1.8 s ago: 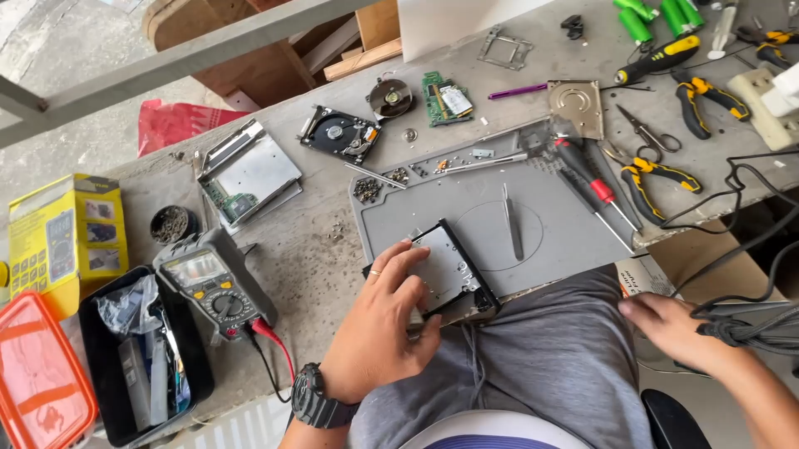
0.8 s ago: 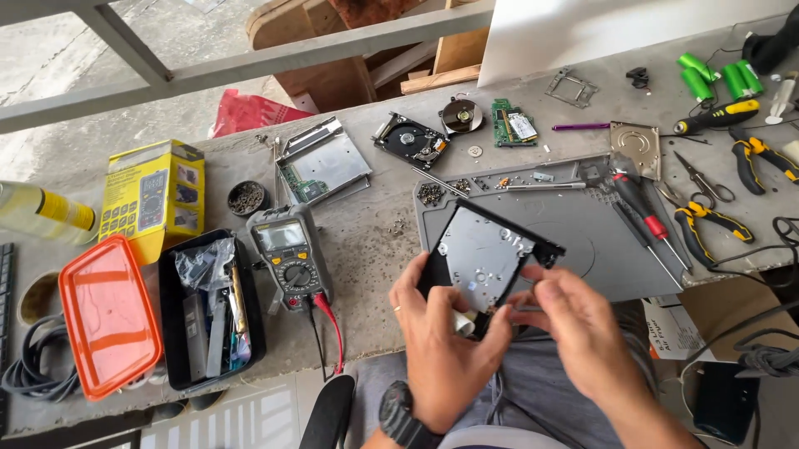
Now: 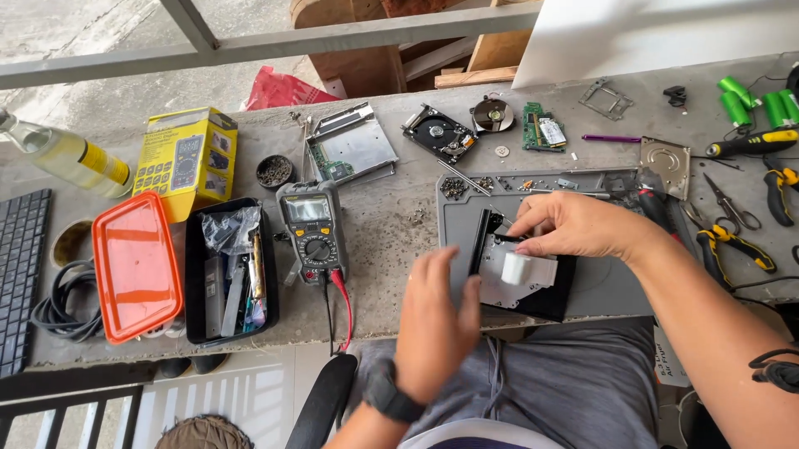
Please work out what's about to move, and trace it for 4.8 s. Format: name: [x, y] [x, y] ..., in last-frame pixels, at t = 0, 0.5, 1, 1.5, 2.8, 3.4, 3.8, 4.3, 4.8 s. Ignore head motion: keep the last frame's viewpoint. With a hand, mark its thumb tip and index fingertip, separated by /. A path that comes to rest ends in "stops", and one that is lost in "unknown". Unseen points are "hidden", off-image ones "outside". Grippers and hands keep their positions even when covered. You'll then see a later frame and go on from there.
black optical drive tray with white ribbon cable: [524, 272] [503, 284] [491, 283] [487, 283] [484, 281] [487, 287] [493, 291] [513, 285] [515, 259]
metal tweezers: [524, 234] [585, 205] [504, 294] [485, 300] [485, 305] [481, 313] [494, 311] [533, 310] [617, 283]
silver perforated drive cover plate: [514, 272] [498, 287] [491, 280] [487, 279] [482, 278] [483, 285] [489, 289] [498, 293] [503, 266]
left hand: [473, 280]/[458, 251] [464, 285]/[457, 275] [454, 297]/[441, 293] [459, 304]/[435, 298] [456, 307]/[439, 297] [450, 309]/[440, 295] [458, 305]/[439, 294] [469, 295]/[456, 282] [476, 268]/[455, 257]
right hand: [518, 255]/[505, 244] [576, 253]/[571, 183] [482, 308]/[487, 291] [469, 303]/[473, 298] [466, 308]/[471, 305] [463, 315]/[467, 312] [480, 317]/[479, 313] [504, 314]/[516, 306] [596, 294]/[600, 287]

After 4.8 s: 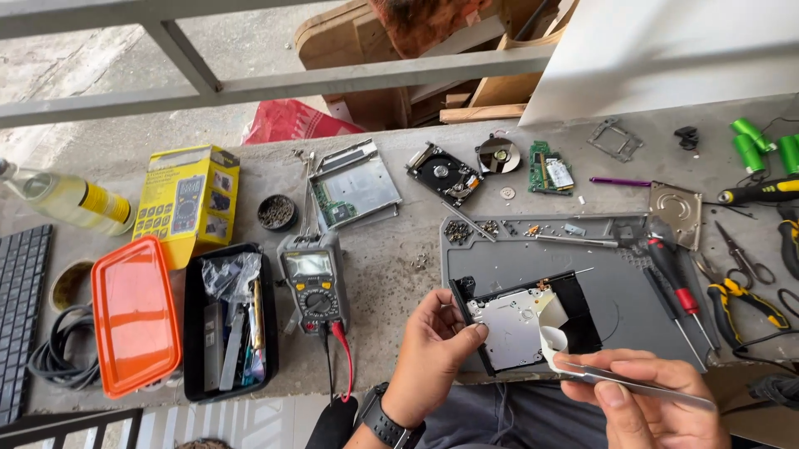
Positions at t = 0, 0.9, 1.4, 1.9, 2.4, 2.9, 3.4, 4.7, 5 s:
black optical drive tray with white ribbon cable: [524, 322] [503, 301] [499, 299] [514, 309] [520, 305] [521, 305] [532, 317] [524, 321] [519, 326]
metal tweezers: [637, 385] [643, 342] [634, 306] [627, 275] [628, 283] [623, 291] [632, 297] [650, 303] [670, 303]
silver perforated drive cover plate: [512, 328] [497, 307] [499, 304] [510, 313] [516, 310] [521, 311] [531, 322] [509, 328] [501, 333]
left hand: [484, 328]/[462, 317] [466, 307]/[450, 297] [480, 314]/[455, 310] [483, 324]/[470, 299] [491, 317]/[475, 294] [494, 326]/[473, 309] [505, 340]/[470, 327] [482, 318]/[476, 294] [479, 309]/[481, 289]
right hand: [611, 378]/[615, 370] [627, 348]/[617, 336] [532, 303]/[539, 278] [606, 277]/[605, 258] [604, 289]/[595, 258] [583, 301]/[595, 269] [595, 301]/[604, 279] [618, 317]/[623, 293] [679, 308]/[642, 291]

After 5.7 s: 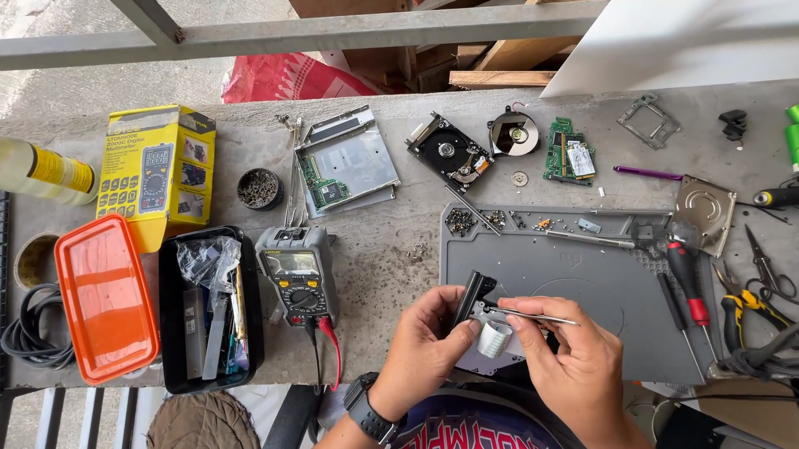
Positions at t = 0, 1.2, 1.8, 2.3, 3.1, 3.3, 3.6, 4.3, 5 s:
metal tweezers: [533, 316] [525, 324] [521, 334] [523, 332] [535, 318] [539, 311] [533, 301] [530, 292] [531, 287]
left hand: [476, 322]/[479, 300] [466, 316]/[471, 290] [468, 315]/[474, 288] [469, 315]/[473, 289] [474, 318]/[478, 294] [477, 317]/[480, 287] [463, 316]/[471, 281] [467, 319]/[478, 286] [472, 311]/[481, 283]
right hand: [513, 319]/[518, 307] [500, 323]/[507, 315] [500, 320]/[502, 315] [502, 319]/[505, 316] [513, 324]/[526, 313] [516, 319]/[524, 305] [513, 311]/[518, 300] [511, 302]/[515, 291] [517, 299]/[523, 285]

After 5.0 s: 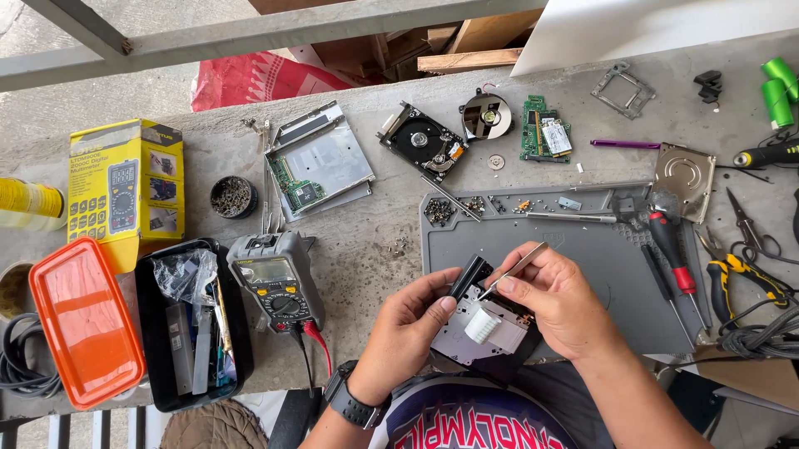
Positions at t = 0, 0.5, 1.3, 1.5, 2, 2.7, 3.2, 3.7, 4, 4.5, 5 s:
black optical drive tray with white ribbon cable: [487, 324] [487, 324] [482, 326] [483, 326] [481, 321] [474, 309] [488, 312] [478, 312] [477, 306] stops
metal tweezers: [513, 271] [515, 271] [518, 269] [518, 274] [564, 263] [565, 337] [575, 349] [574, 338] [568, 331] [560, 321] [565, 319]
silver perforated drive cover plate: [479, 329] [478, 329] [473, 326] [473, 328] [479, 329] [494, 356] [473, 307] [405, 239] [397, 217] [362, 163] [362, 163]
left hand: [453, 300]/[462, 272] [450, 295]/[463, 273] [441, 317]/[447, 310] [445, 322]/[450, 304] [457, 331]/[449, 338] [488, 373]/[472, 363] [442, 312]/[442, 324] [389, 275]/[389, 266] [385, 253]/[384, 239] [360, 203]/[371, 178] [413, 273]/[414, 252]
right hand: [500, 284]/[504, 270] [501, 285]/[507, 272] [504, 281]/[507, 270] [504, 285]/[507, 274] [554, 274]/[556, 260] [533, 346]/[522, 337] [545, 352]/[538, 344] [546, 341]/[542, 335] [547, 335]/[542, 329] [538, 331]/[531, 315] [540, 323]/[535, 314]

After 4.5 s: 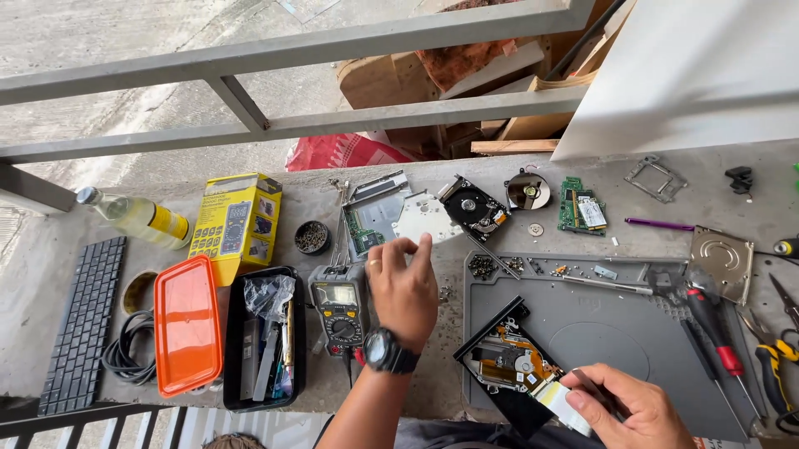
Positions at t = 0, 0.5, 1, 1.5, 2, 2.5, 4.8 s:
metal tweezers: [597, 393] [602, 390] [619, 418] [608, 430] hidden hidden hidden
left hand: [414, 256]/[425, 236] [454, 319]/[456, 300] [443, 360]/[450, 340] [449, 362]/[456, 346] [483, 383]/[483, 361] [496, 390]/[500, 374] outside
right hand: [574, 400]/[566, 384] [575, 391]/[570, 381] [575, 421]/[577, 405] [576, 416]/[577, 404] [572, 409]/[574, 395] [548, 412]/[536, 387] [555, 410]/[538, 368]

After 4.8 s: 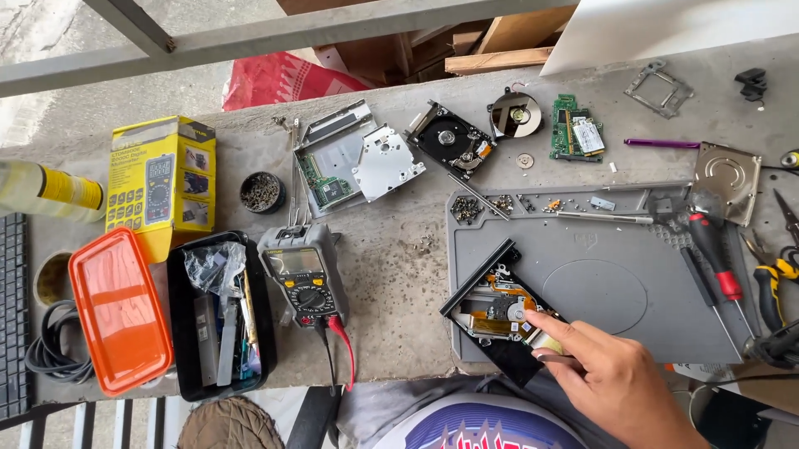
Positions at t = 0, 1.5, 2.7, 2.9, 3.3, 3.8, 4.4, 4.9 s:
left hand: [550, 441]/outside [496, 341]/[502, 326] [512, 336]/[488, 281] [507, 339]/[498, 289] [505, 339]/[496, 287] [511, 336]/[492, 289] [500, 339]/[495, 296] [498, 338]/[494, 295]
right hand: [548, 354]/[530, 314] [575, 294]/[569, 269] [553, 357]/[554, 362] [553, 356]/[555, 361] [551, 359]/[555, 360] [553, 352]/[558, 355] [551, 355]/[552, 353] [541, 361]/[529, 342]

